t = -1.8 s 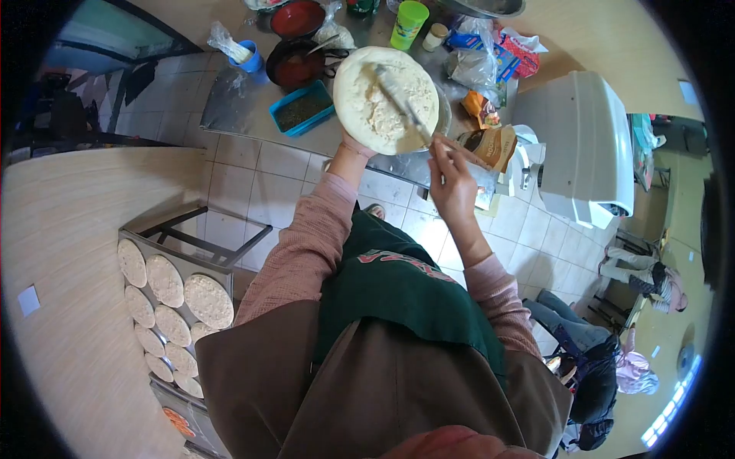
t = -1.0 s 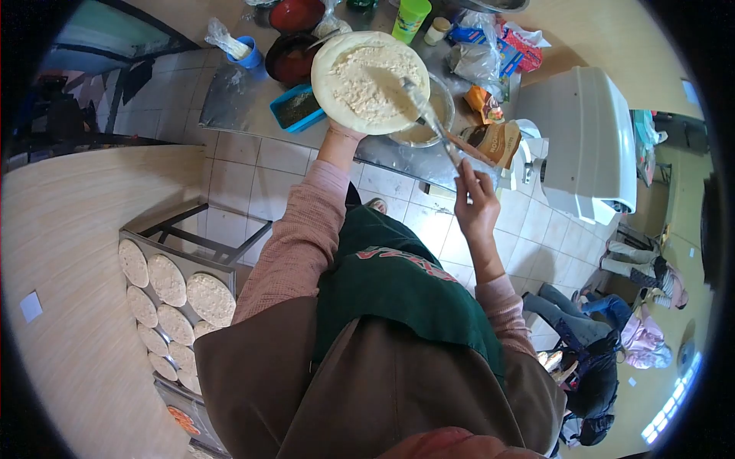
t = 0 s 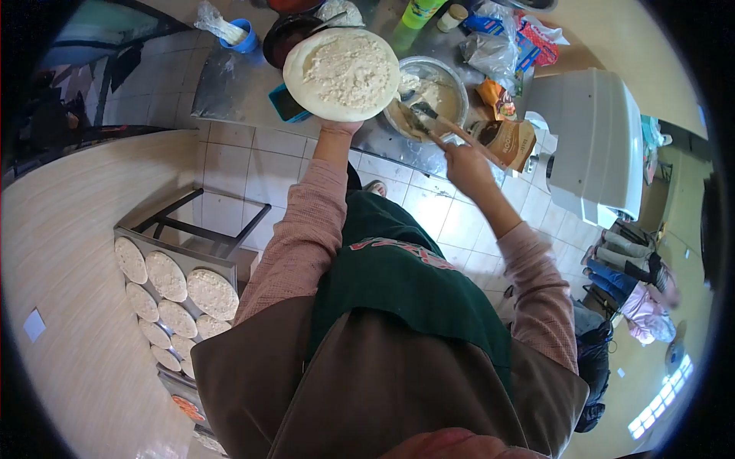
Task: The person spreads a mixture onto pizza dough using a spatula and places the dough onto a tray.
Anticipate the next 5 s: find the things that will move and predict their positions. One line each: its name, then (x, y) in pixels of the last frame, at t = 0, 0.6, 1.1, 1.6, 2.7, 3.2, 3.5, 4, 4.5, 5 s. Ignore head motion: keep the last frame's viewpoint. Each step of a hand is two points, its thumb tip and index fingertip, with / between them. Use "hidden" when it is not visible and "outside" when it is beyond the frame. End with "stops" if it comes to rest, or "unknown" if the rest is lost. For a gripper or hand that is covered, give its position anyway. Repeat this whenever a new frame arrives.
pizza dough with white spread: (341, 75) (351, 77) (360, 78) (399, 68) (422, 67) (426, 61) (418, 61) (406, 62) hidden hidden
metal spatula with wooden handle: (427, 131) (439, 131) (453, 136) (433, 148) (431, 146) (504, 121) (485, 138) (475, 144) (456, 156) (485, 145)
right hand: (447, 158)/(450, 155) (456, 159)/(451, 161) (463, 172)/(458, 163) (451, 194)/(460, 175) (453, 192)/(462, 174) (513, 160)/(520, 145) (493, 183)/(502, 168) (486, 193)/(494, 178) (476, 201)/(482, 186) (500, 188)/(508, 174)

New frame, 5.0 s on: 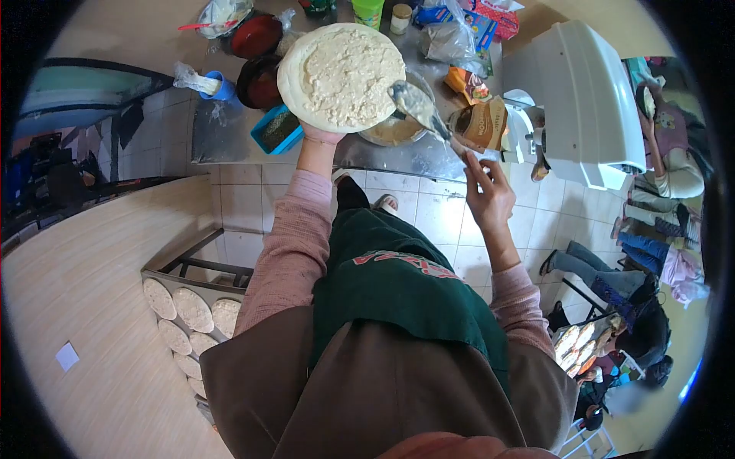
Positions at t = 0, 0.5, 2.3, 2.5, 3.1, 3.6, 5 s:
pizza dough with white spread: hidden hidden (373, 86) (377, 90) (375, 88) (382, 85) (374, 64)
metal spatula with wooden handle: (442, 131) (439, 129) (357, 129) (396, 87) (380, 127) (379, 117) (372, 95)
right hand: (471, 171)/(472, 154) (457, 173)/(461, 153) (407, 163)/(403, 141) (421, 136)/(421, 113) (408, 174)/(407, 152) (414, 166)/(413, 142) (406, 141)/(402, 119)

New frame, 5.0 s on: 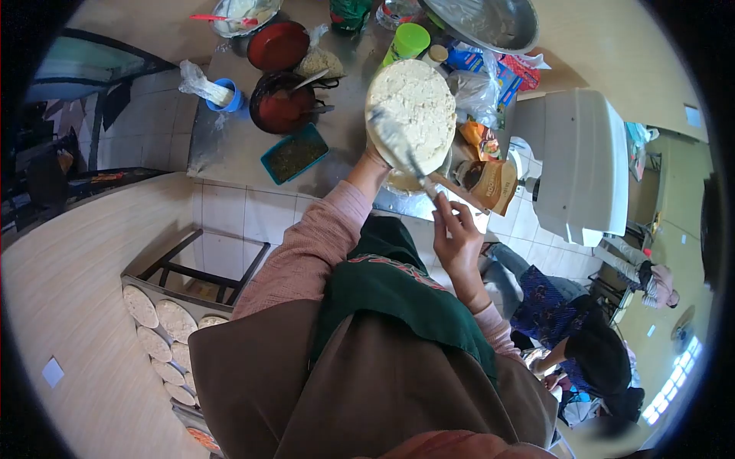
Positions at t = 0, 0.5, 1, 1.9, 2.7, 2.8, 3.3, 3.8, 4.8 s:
pizza dough with white spread: (410, 116) (414, 126) (400, 131) (372, 145) hidden hidden hidden hidden (375, 133)
metal spatula with wooden handle: (412, 162) (428, 169) (453, 160) (446, 227) (453, 190) (434, 178) (430, 183) (464, 200) (487, 181)
left hand: (381, 103)/(406, 99) (370, 120)/(395, 111) (358, 137)/(383, 126) (335, 174)/(354, 131) unknown
right hand: (437, 214)/(439, 195) (463, 210)/(463, 191) (484, 202)/(486, 187) (479, 244)/(477, 236) (476, 220)/(467, 216) (455, 197)/(455, 189) (443, 201)/(443, 198) (478, 228)/(471, 216) (498, 215)/(504, 201)

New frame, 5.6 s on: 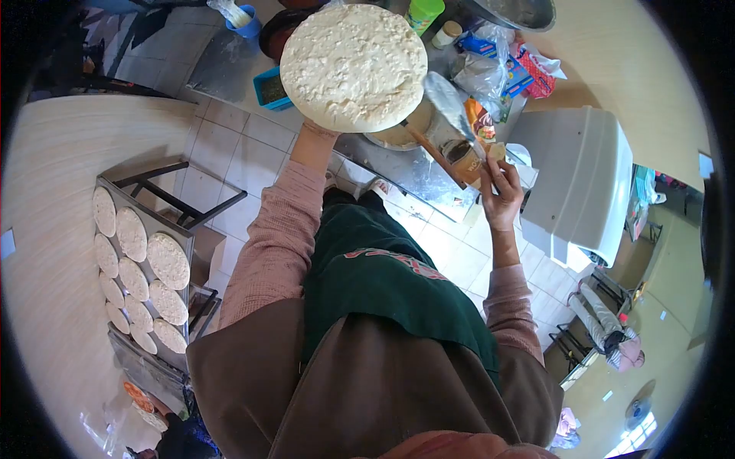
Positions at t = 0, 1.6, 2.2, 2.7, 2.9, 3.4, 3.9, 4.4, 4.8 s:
pizza dough with white spread: hidden hidden (334, 62) (334, 61) (334, 60) (336, 54) (337, 50) (337, 46) (349, 46)
metal spatula with wooden handle: (471, 138) (451, 126) (442, 122) (458, 105) (435, 130) (415, 141) (441, 149) (454, 147) (419, 143)
right hand: (484, 170)/(488, 155) (479, 177)/(485, 158) (481, 176)/(480, 156) (491, 163)/(489, 141) (482, 177)/(479, 157) (450, 191)/(451, 171) (466, 194)/(468, 177) (466, 193)/(472, 176) (452, 197)/(455, 176)

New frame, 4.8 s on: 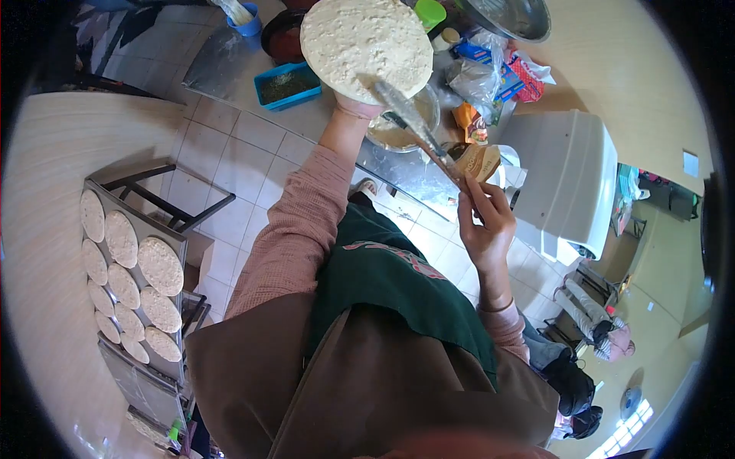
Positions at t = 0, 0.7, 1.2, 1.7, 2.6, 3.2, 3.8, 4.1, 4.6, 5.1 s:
pizza dough with white spread: (366, 49) (370, 49) (370, 45) (343, 43) (320, 67) (313, 87) (198, 244) (174, 299) (156, 354) (163, 384)
metal spatula with wooden handle: (434, 146) (453, 144) (458, 140) (438, 148) (437, 171) (448, 196) (433, 198) (335, 269) (214, 351) (181, 368)
left hand: (324, 51)/(372, 26) (323, 51)/(365, 23) (318, 53)/(360, 21) (303, 48)/(347, 21) (269, 94)/(316, 49) (268, 126)/(309, 74) unknown
right hand: (464, 195)/(468, 176) (470, 189)/(477, 172) (465, 184)/(474, 168) (456, 192)/(461, 176) (453, 212)/(460, 199) (473, 232)/(477, 221) (454, 233)/(458, 222) (379, 286)/(371, 281) (246, 358)/(232, 358) (198, 373)/(193, 366)

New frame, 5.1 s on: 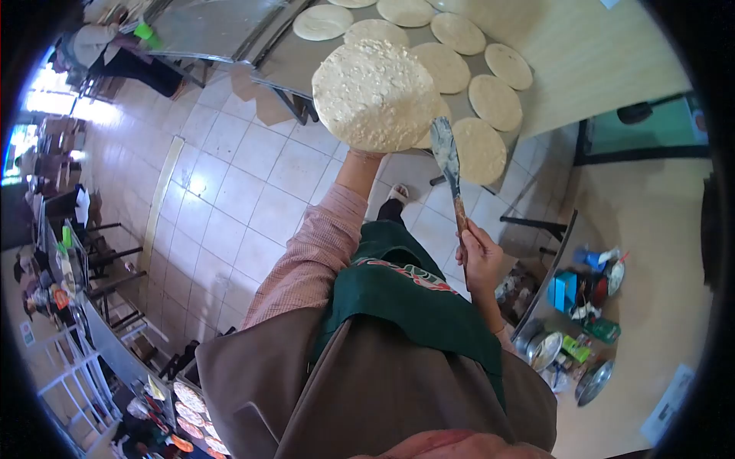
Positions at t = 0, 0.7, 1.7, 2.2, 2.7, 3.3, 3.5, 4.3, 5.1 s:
pizza dough with white spread: (376, 96) (276, 74) (291, 70) (293, 72) stops
metal spatula with wooden handle: (455, 189) (432, 79) (351, 32) (344, 26) (355, 28) (361, 35) (365, 33) (358, 58) (344, 50)
plain pizza dough: (323, 22) (323, 22) (323, 22) (323, 22) (323, 22) (323, 22) (323, 22) (323, 22) outside
left hand: (346, 95)/(374, 75) (253, 83)/(264, 66) (262, 82)/(268, 78) (256, 85)/(264, 85) (258, 78)/(258, 79) (260, 81)/(261, 81) (258, 79)/(258, 80) (313, 27)/(308, 26) (256, 11)/(261, 8)
right hand: (466, 232)/(465, 218) (454, 103)/(440, 103) (358, 40)/(351, 48) (354, 35)/(347, 45) (363, 41)/(355, 48) (371, 46)/(362, 53) (373, 45)/(364, 52) (360, 68)/(352, 75) (345, 61)/(338, 63)

